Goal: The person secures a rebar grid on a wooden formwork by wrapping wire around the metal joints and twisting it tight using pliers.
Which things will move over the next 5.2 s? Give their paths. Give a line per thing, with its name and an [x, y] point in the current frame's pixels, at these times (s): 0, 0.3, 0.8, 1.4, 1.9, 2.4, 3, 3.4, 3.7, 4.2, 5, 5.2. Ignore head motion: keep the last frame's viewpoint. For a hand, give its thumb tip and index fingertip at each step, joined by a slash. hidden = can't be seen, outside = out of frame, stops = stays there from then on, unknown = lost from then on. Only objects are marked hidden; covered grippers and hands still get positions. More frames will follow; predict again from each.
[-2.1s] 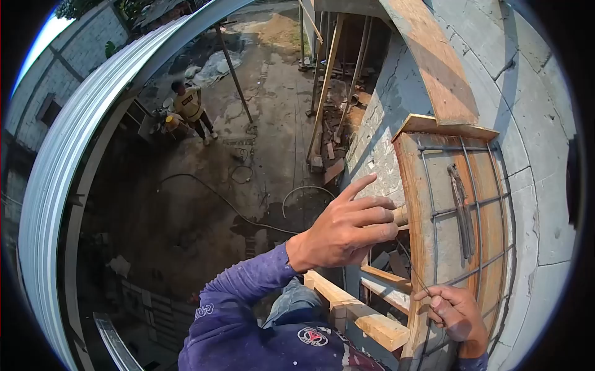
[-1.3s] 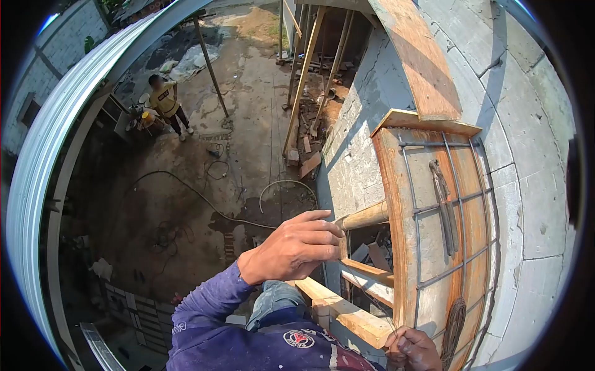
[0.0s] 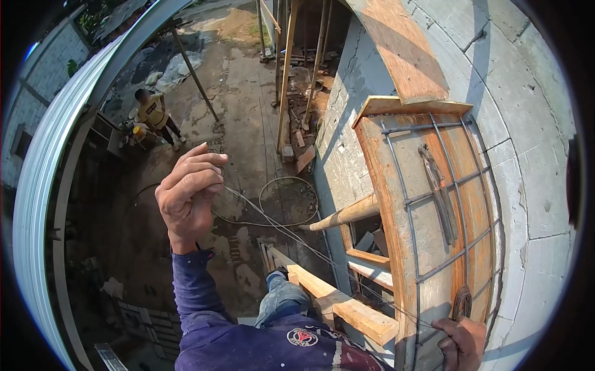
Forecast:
thin strand of tie wire: [321, 255] [345, 247] [406, 252] [459, 279] [450, 289] [482, 290] [479, 258] [477, 261] [475, 267] [470, 275] [461, 277] [461, 277]
left hand: [222, 181]/[219, 179] [246, 187]/[245, 184] [307, 212]/[315, 206] [410, 260]/[417, 250] [422, 284]/[444, 272] [322, 150]/[302, 110] [418, 164]/[412, 123] [459, 261]/[462, 248] [461, 272]/[464, 259] [456, 284]/[463, 270] [451, 270]/[454, 261] [453, 271]/[452, 265]
right hand: [440, 334]/[431, 330] [456, 312]/[465, 295] [502, 303]/[504, 295] [486, 317]/[484, 309] [459, 303]/[460, 295] [487, 299]/[487, 292] [489, 277]/[488, 269] [485, 276]/[483, 270] [483, 279]/[482, 272] [477, 285]/[477, 276] [469, 288]/[467, 282] [468, 289]/[467, 282]

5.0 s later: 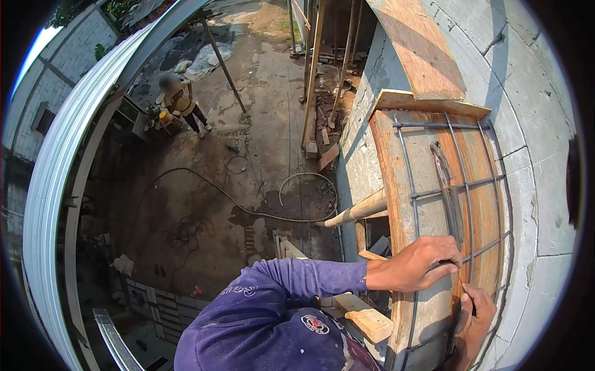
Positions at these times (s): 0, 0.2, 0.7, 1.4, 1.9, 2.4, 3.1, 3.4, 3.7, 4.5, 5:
thin strand of tie wire: [461, 281] [461, 281] [456, 272] [453, 273] [453, 274] [451, 273] [450, 272] [451, 275] stops
left hand: [451, 271]/[456, 262] [453, 272]/[453, 266] [448, 267]/[450, 258] [446, 268]/[443, 259] [443, 272]/[445, 264] [438, 270]/[442, 263] [441, 264]/[443, 256] stops
right hand: [468, 294]/[468, 289] [468, 295]/[467, 289] [462, 286]/[461, 280] [457, 287]/[459, 278] [458, 286]/[458, 278] [453, 285]/[454, 277] [455, 284]/[455, 277] [455, 285]/[455, 278] [456, 287]/[456, 278] [467, 289]/[466, 281] [462, 286]/[461, 282]

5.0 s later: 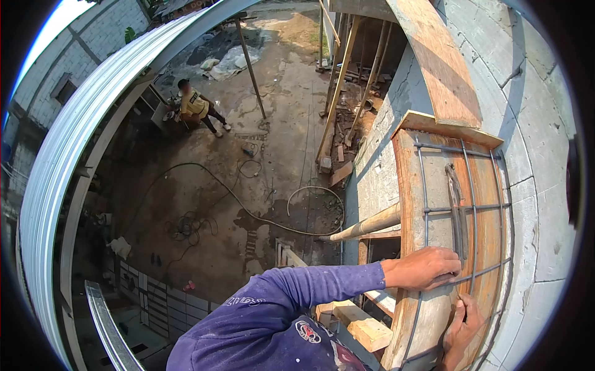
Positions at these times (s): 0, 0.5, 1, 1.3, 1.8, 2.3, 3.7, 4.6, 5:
thin strand of tie wire: [457, 289] [455, 289] [451, 297] [454, 291] [494, 290] [491, 287] hidden [479, 295] [472, 289]
left hand: [448, 280]/[450, 272] [441, 279]/[446, 272] [438, 283]/[451, 278] [440, 280]/[451, 278] [503, 248]/[511, 248] [486, 277]/[487, 256] [454, 269]/[455, 263] [464, 270]/[474, 266] [458, 268]/[462, 266]
right hand: [463, 301]/[461, 298] [461, 299]/[461, 296] [452, 317]/[448, 317] [458, 307]/[454, 303] [490, 298]/[490, 295] [491, 294]/[490, 292] [491, 359]/[500, 360] [477, 309]/[480, 300] [473, 303]/[472, 296]

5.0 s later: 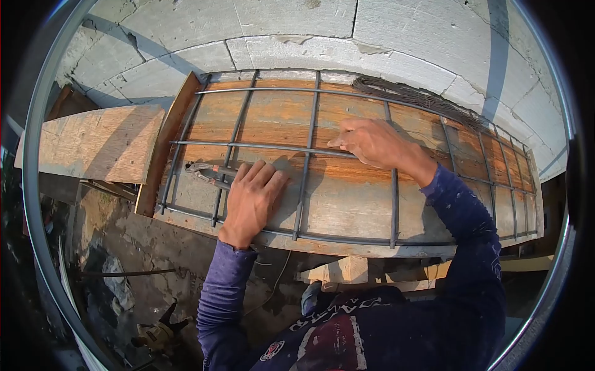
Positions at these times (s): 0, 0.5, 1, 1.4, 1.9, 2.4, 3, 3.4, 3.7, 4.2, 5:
thin strand of tie wire: [327, 147] [328, 146] [330, 149] [325, 147] [322, 149] [321, 147] [313, 142] [312, 140] [308, 138] [309, 141] [356, 47]
left hand: [284, 184]/[281, 179] [288, 172]/[286, 159] [300, 169]/[295, 163] [308, 183]/[293, 185] [291, 161]/[287, 164] [297, 158]/[291, 159] [297, 152]/[291, 152] [305, 146]/[304, 139] [297, 152]/[301, 144] [304, 152]/[305, 148] [306, 152]/[296, 133]
right hand: [345, 145]/[337, 145] [344, 139]/[343, 142] [349, 145]/[342, 145] [343, 144]/[337, 144] [331, 147]/[331, 144] [329, 146]/[329, 142] [327, 140]/[325, 139] [328, 135]/[328, 136] [316, 143]/[325, 135] [320, 138]/[328, 134] [291, 143]/[293, 135]

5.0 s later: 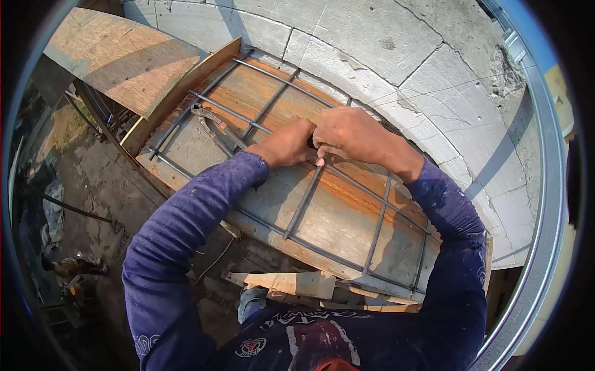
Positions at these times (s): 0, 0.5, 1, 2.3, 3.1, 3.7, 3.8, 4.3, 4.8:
metal pincer pliers: [219, 129] [219, 129] [219, 129] [372, 149] [353, 135] [348, 132] [345, 135] [340, 143] [296, 130]
thin strand of tie wire: [409, 100] [404, 121] [402, 96] [408, 98] [397, 74] [391, 73] [366, 69] [328, 140] hidden
left hand: [321, 163]/[318, 143] [322, 162]/[322, 150] [316, 165]/[331, 144] [318, 163]/[320, 156] [315, 161]/[316, 154] [317, 161]/[318, 150] [316, 162]/[317, 151] [314, 159]/[320, 148] [277, 136]/[287, 124]
right hand: [319, 149]/[324, 143] [339, 162]/[347, 158] [283, 172]/[279, 154] [392, 142]/[386, 137] [364, 127]/[363, 126] [357, 111]/[343, 107] [359, 112]/[350, 105] [361, 123]/[342, 115] [274, 115]/[281, 102]

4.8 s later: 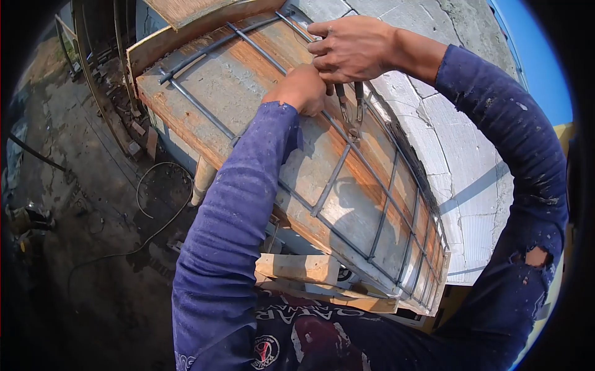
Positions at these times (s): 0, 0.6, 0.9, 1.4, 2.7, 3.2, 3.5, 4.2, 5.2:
metal pincer pliers: [351, 104] [390, 134] [394, 138] [364, 103] [389, 127] [354, 99] [376, 111] [383, 123] [384, 122]
thin strand of tie wire: hidden hidden hidden [369, 141] [381, 71] [387, 63] stops
left hand: [311, 103]/[322, 95] [311, 102]/[325, 93] [297, 83]/[299, 66] [264, 100]/[262, 75] [386, 94]/[379, 95] [261, 92]/[251, 73] [253, 93]/[245, 79] [257, 91]/[243, 79] [259, 94]/[247, 81]
right hand: [331, 80]/[341, 71] [405, 139]/[426, 119] [419, 155]/[423, 127] [360, 74]/[369, 63] [418, 113]/[414, 99] [340, 68]/[346, 57] [402, 87]/[409, 79] [406, 112]/[412, 102] [408, 105]/[410, 99]

